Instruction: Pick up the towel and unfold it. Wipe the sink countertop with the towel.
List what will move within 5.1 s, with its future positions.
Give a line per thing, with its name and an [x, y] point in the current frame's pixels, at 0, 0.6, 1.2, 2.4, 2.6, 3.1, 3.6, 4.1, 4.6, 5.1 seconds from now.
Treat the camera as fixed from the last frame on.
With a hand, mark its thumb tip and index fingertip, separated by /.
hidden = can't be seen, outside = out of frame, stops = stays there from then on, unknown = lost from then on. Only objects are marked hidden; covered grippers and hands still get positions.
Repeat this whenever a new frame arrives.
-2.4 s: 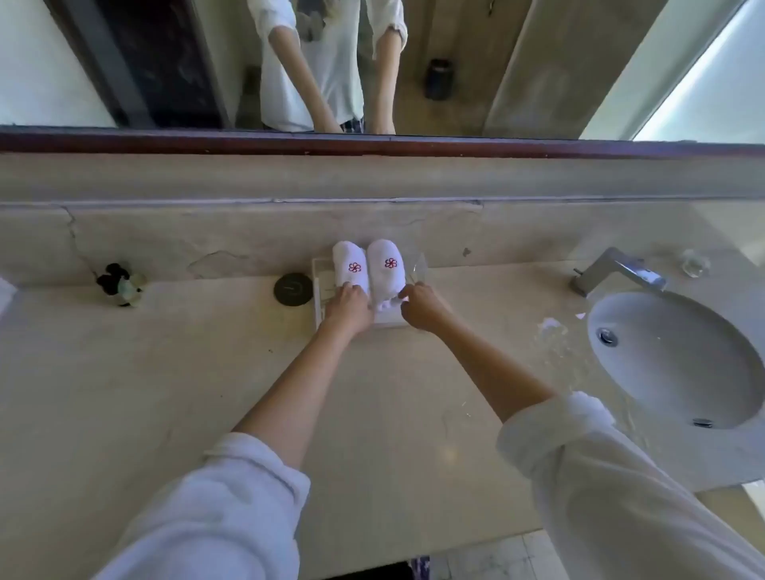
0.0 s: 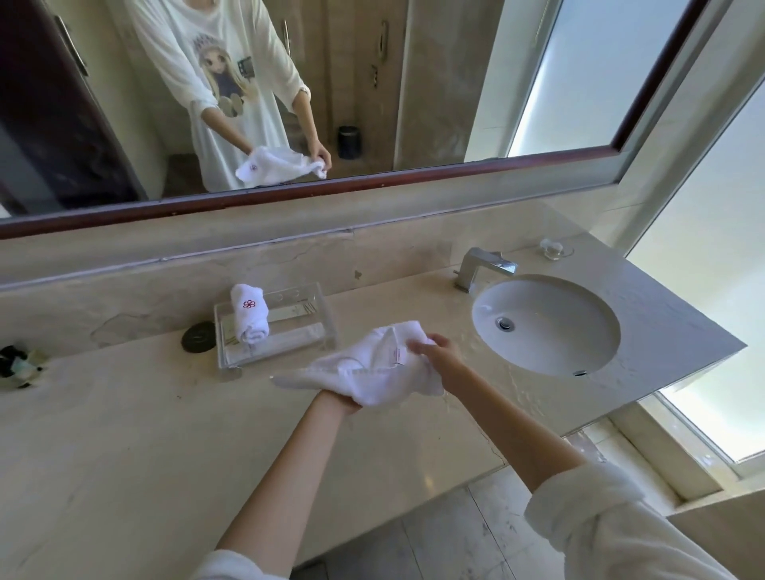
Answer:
white hand towel with red flower logo: [371, 365] [404, 365] [415, 365] [428, 380] [421, 370] [434, 404] [393, 398] [394, 394] [404, 396] [452, 379]
left hand: [344, 390]/[341, 390] [381, 350]/[395, 346] [404, 374]/[395, 358] [360, 376]/[379, 371] [403, 357]/[398, 368] [425, 367]/[422, 365] [411, 425]/[402, 388] [384, 416]/[378, 389] [364, 420]/[350, 396] [386, 406]/[376, 380]
right hand: [409, 344]/[415, 344] [445, 355]/[440, 344] [426, 345]/[423, 343] [492, 371]/[473, 376] [451, 355]/[447, 370] [456, 369]/[451, 366] [425, 423]/[425, 390] [391, 414]/[395, 389] [401, 403]/[392, 382] [455, 389]/[449, 370]

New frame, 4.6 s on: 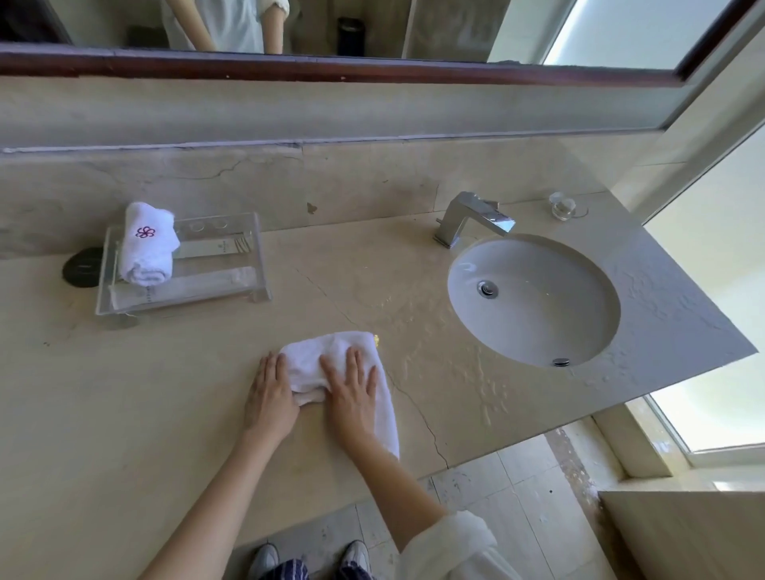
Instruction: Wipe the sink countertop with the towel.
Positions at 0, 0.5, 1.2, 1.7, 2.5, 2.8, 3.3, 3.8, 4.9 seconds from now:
white hand towel with red flower logo: [341, 373] [406, 357] [406, 356] [341, 453] [467, 406] [417, 430] [547, 345] [391, 365] [400, 345]
left hand: [287, 396]/[275, 364] [317, 383]/[309, 349] [321, 386]/[307, 357] [315, 376]/[308, 356] [349, 376]/[351, 385] [370, 369]/[362, 361] [395, 378]/[378, 356] [344, 366]/[326, 348] [400, 359]/[359, 338]
right hand: [335, 382]/[329, 354] [407, 370]/[405, 345] [415, 362]/[400, 332] [298, 491]/[292, 441] [449, 410]/[439, 376] [391, 467]/[363, 434] [538, 364]/[526, 324] [361, 397]/[344, 365] [399, 359]/[372, 348]

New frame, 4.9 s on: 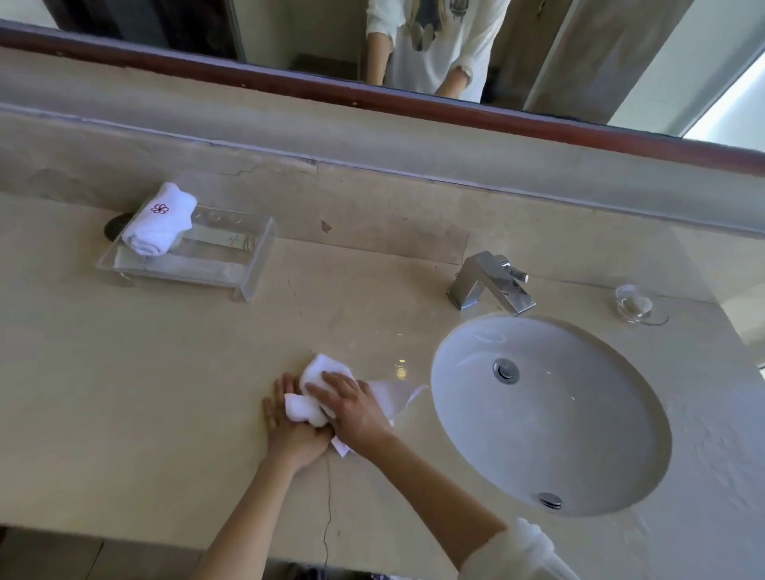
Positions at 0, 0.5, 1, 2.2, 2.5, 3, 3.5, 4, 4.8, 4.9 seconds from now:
white hand towel with red flower logo: [341, 397] [428, 324] [354, 365] [394, 288] [356, 348] [357, 339] [334, 408] [349, 279] [254, 446] [274, 486]
left hand: [338, 413]/[307, 372] [341, 413]/[292, 373] [345, 411]/[293, 377] [302, 327]/[302, 326] [287, 317]/[292, 326] [296, 304]/[298, 304] [267, 306]/[269, 301] [247, 313]/[254, 309] [190, 344]/[200, 344] [184, 351]/[195, 352]
right hand: [331, 412]/[310, 389] [425, 332]/[414, 304] [332, 369]/[320, 352] [374, 272]/[373, 266] [314, 370]/[300, 356] [332, 346]/[318, 329] [319, 443]/[290, 421] [331, 275]/[321, 264] [245, 466]/[198, 473] [275, 520]/[227, 540]

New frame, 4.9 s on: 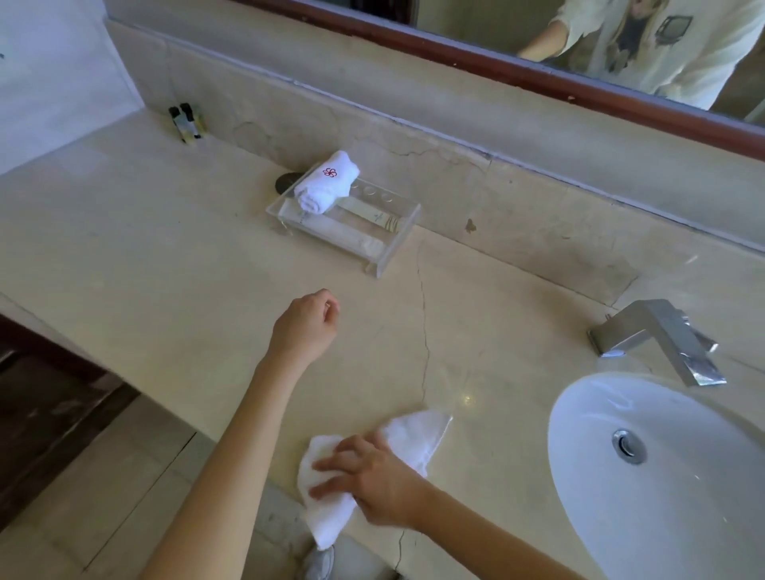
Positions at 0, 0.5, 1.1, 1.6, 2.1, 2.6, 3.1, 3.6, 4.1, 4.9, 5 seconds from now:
white hand towel with red flower logo: [365, 464] [378, 377] [499, 417] [564, 443] [511, 536] outside outside outside [695, 380] [754, 395] [730, 387]
left hand: [329, 304]/[336, 308] [331, 306]/[337, 308] [436, 316]/[437, 318] [455, 349]/[454, 348] [593, 410]/[586, 405] outside/[758, 529] outside outside/[748, 449] [682, 433]/[669, 425] [663, 412]/[653, 410] [663, 412]/[653, 410]
right hand: [357, 497]/[313, 496] [357, 376]/[340, 349] [481, 405]/[465, 377] [539, 446]/[556, 392] [446, 527]/[478, 472] outside outside outside [676, 379]/[661, 345] [741, 384]/[735, 358] [711, 374]/[705, 341]

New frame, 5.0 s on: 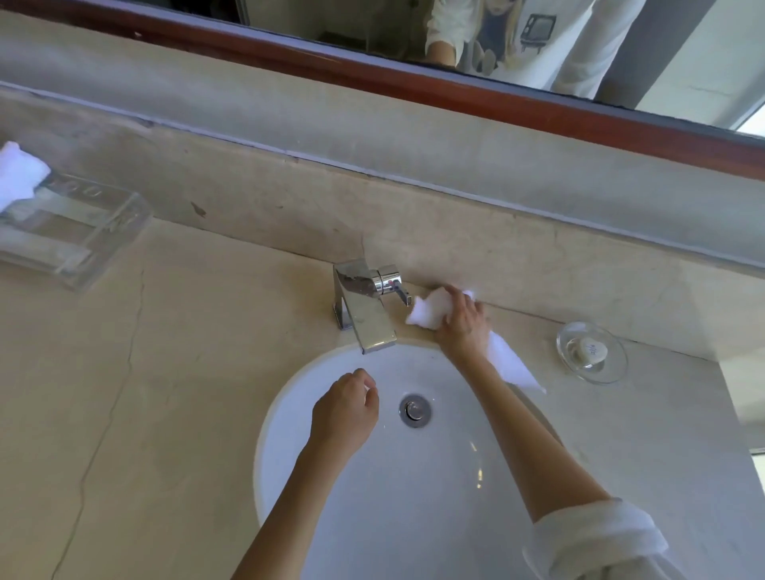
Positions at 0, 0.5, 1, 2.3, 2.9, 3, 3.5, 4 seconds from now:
white hand towel with red flower logo: [469, 332] [381, 434] [531, 364] [563, 390] [457, 351] [533, 349] [464, 330] [415, 327]
left hand: [370, 380]/[372, 378] [372, 376]/[372, 377] [396, 386]/[399, 385] [399, 373]/[407, 377] [375, 376]/[386, 380] [379, 367]/[385, 371] [368, 316]/[385, 342] [378, 323]/[392, 340]
right hand: [450, 323]/[447, 291] [399, 404]/[369, 395] [531, 344]/[538, 326] [566, 370]/[566, 348] [460, 330]/[469, 317] [537, 331]/[558, 324] [450, 327]/[460, 309] [398, 321]/[399, 296]

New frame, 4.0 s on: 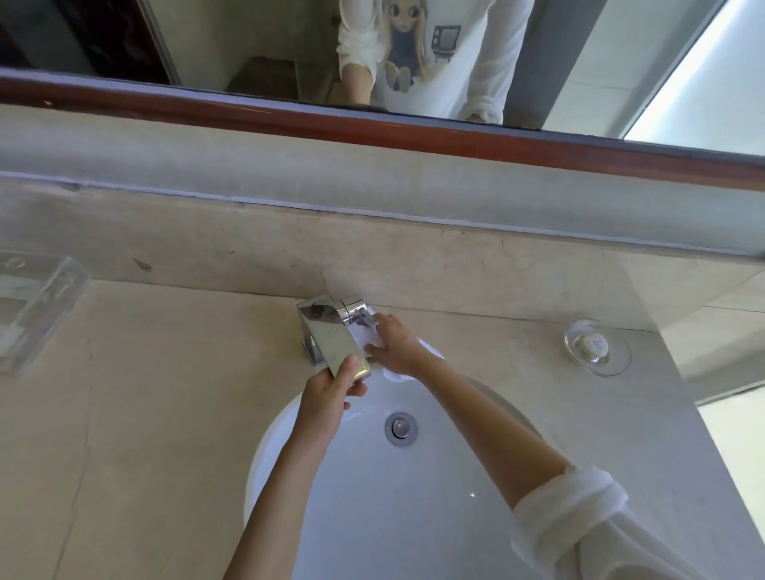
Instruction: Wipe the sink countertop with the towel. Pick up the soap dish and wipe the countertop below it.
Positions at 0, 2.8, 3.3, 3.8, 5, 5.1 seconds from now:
white hand towel with red flower logo: [388, 347] hidden outside [596, 520] [572, 435] [573, 432]
left hand: [352, 356]/[368, 370] [316, 394]/[331, 411] [335, 555]/[342, 532] [421, 538]/[425, 550] [567, 430]/[552, 397] [566, 432]/[551, 397]

